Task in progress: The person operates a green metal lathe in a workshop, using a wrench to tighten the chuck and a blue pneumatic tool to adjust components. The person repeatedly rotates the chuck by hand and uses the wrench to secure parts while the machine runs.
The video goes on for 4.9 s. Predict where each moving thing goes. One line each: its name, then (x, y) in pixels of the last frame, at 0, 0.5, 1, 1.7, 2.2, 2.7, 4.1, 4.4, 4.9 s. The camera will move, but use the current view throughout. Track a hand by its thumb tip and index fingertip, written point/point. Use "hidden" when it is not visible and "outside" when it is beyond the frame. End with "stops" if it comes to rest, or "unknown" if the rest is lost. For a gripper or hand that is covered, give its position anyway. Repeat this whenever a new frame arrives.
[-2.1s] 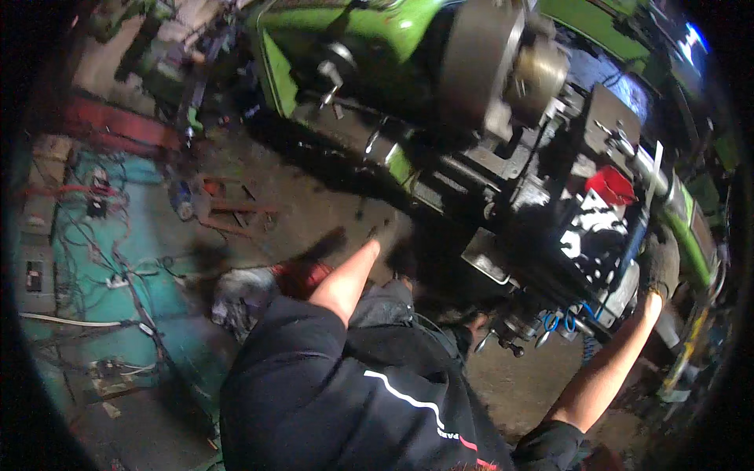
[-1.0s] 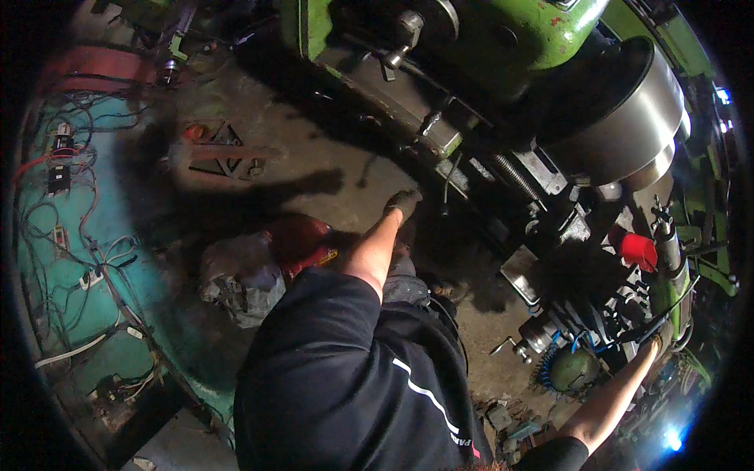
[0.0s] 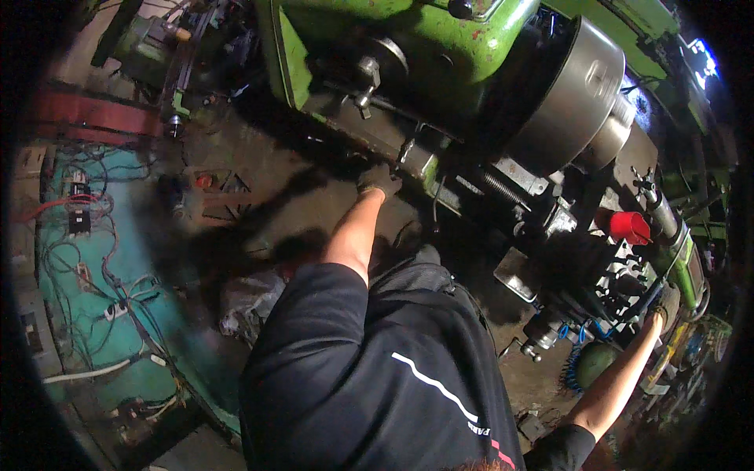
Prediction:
left hand: (400, 181)/(383, 168) (394, 181)/(390, 182) (395, 179)/(391, 180) (395, 181)/(390, 180) (341, 155)/(354, 167) (350, 152)/(358, 155) (399, 197)/(403, 188) (385, 172)/(392, 178) (398, 180)/(403, 183)

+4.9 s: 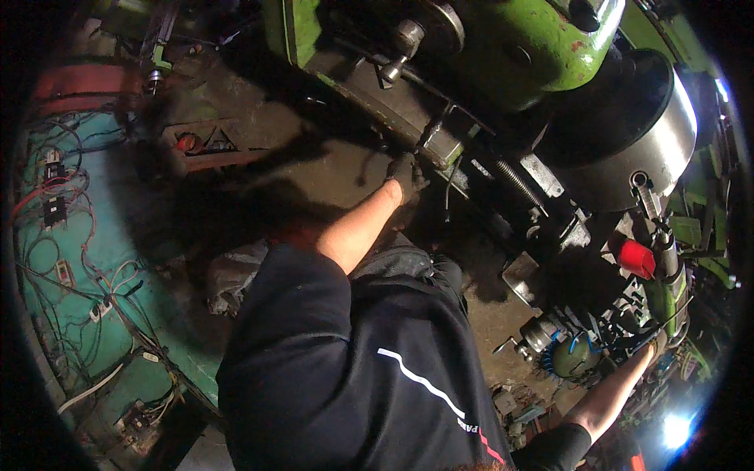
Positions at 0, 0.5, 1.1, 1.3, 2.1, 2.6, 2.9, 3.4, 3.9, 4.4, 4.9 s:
long control lever with black knob: (448, 192) (448, 192) (448, 192) (448, 192) (459, 179) (460, 184) (460, 192) stops
left hand: (411, 155)/(416, 158) (408, 152)/(417, 161) (369, 135)/(384, 144) (374, 125)/(386, 132) (452, 181)/(446, 191) (433, 169)/(432, 173) (369, 260)/(364, 250) (342, 263)/(338, 251) (357, 260)/(354, 251) (397, 241)/(397, 230) (416, 307)/(408, 294)
right hand: (652, 317)/(652, 323) (652, 326)/(652, 333) (648, 335)/(648, 341) (652, 330)/(652, 336) (659, 320)/(659, 326) (664, 309)/(661, 309) (664, 307)/(659, 304) (660, 306)/(659, 300) (662, 303)/(657, 299) (658, 306)/(654, 304) (639, 314)/(638, 309)

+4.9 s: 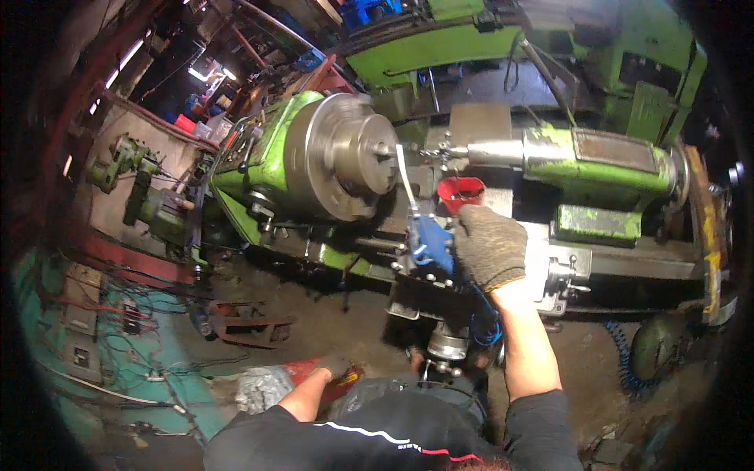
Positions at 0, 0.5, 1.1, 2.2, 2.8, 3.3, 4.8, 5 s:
left hand: (353, 363)/(352, 358) (382, 356)/(380, 350) (352, 356)/(352, 354) (346, 317)/(348, 318) (375, 264)/(379, 273) (375, 278)/(376, 287) (331, 266)/(338, 269) (333, 264)/(334, 272)
right hand: (459, 227)/(466, 225) (460, 232)/(463, 232) (494, 208)/(501, 204) (571, 199)/(590, 202) (593, 200)/(610, 203) (580, 207)/(595, 204) (590, 210)/(601, 215) (564, 211)/(577, 214)

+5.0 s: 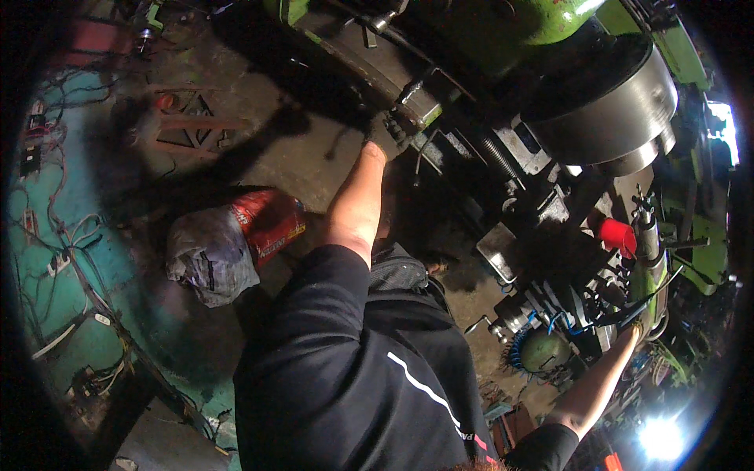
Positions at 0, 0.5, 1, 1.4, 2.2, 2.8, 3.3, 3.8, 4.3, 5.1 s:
short gearbox selector lever: (391, 119) (392, 116) (386, 124) hidden hidden (400, 124) (403, 129) (400, 130) (393, 116) hidden
left hand: (386, 110)/(386, 124) (378, 107)/(393, 116) (375, 120)/(396, 122) (485, 123)/(509, 135) (424, 132)/(427, 139) (395, 116)/(396, 124) (396, 125)/(403, 131) (399, 127)/(401, 130) (406, 158)/(406, 167) (411, 139)/(413, 156)
right hand: (634, 306)/(632, 308) (634, 302)/(634, 307) (634, 305)/(632, 309) (637, 303)/(635, 310) (641, 286)/(640, 290) (635, 312)/(633, 316) (637, 310)/(635, 314) (637, 311)/(635, 315) (631, 310)/(634, 310) (639, 294)/(638, 301)

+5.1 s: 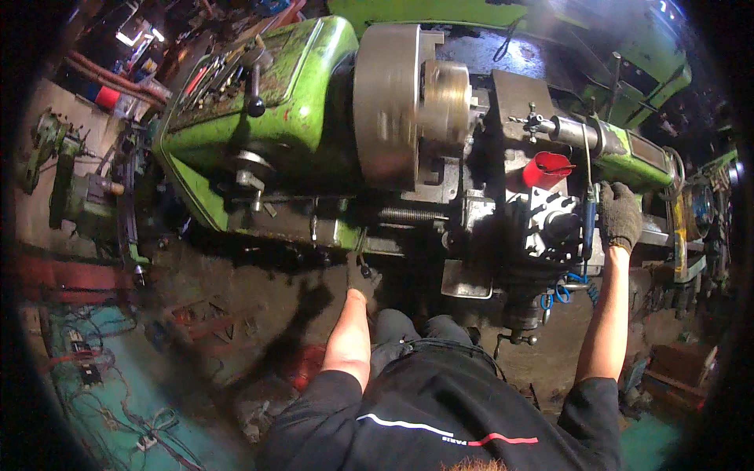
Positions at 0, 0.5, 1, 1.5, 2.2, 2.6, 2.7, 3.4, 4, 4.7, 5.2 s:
left hand: (352, 253)/(364, 263) (365, 293)/(359, 277) (349, 345)/(343, 340) (353, 376)/(352, 373) (384, 391)/(378, 388) (386, 427)/(384, 423) (387, 423)/(384, 419) (392, 414)/(385, 414) (396, 402)/(388, 401) (349, 381)/(346, 379) (332, 366)/(329, 364)
right hand: (606, 185)/(618, 188) (602, 183)/(610, 189) (598, 187)/(598, 185) (587, 178)/(587, 177) (578, 198)/(573, 199) (579, 200)/(573, 200) (578, 199)/(572, 199) (578, 193)/(572, 189) (581, 177)/(577, 169) (597, 155)/(598, 146) (596, 169)/(596, 166)

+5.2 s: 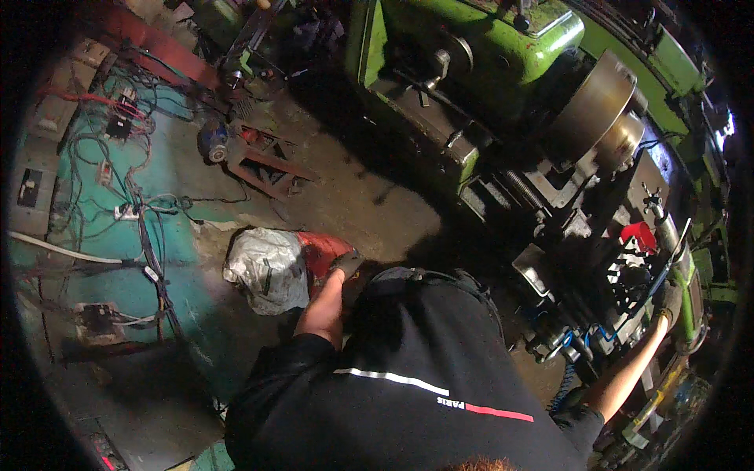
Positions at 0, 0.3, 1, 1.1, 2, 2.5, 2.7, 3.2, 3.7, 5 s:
long control lever with black knob: (463, 187) (463, 187) (463, 187) (463, 187) (452, 187) (464, 186) (463, 180) (450, 180) (451, 179) (457, 194)
left hand: (352, 264)/(349, 261) (355, 243)/(355, 243) (430, 214)/(425, 210) (437, 210)/(431, 208) (447, 204)/(439, 203) (456, 195)/(453, 200) (453, 183)/(450, 191) (448, 182)/(444, 188) (419, 214)/(411, 206) (457, 210)/(449, 214)
right hand: (659, 270)/(659, 269) (660, 277)/(660, 279) (665, 293)/(668, 296) (661, 289)/(666, 293) (659, 284)/(657, 290) (660, 282)/(659, 290) (661, 280)/(659, 288) (661, 278)/(660, 286) (662, 274)/(664, 280) (660, 296)/(661, 302)

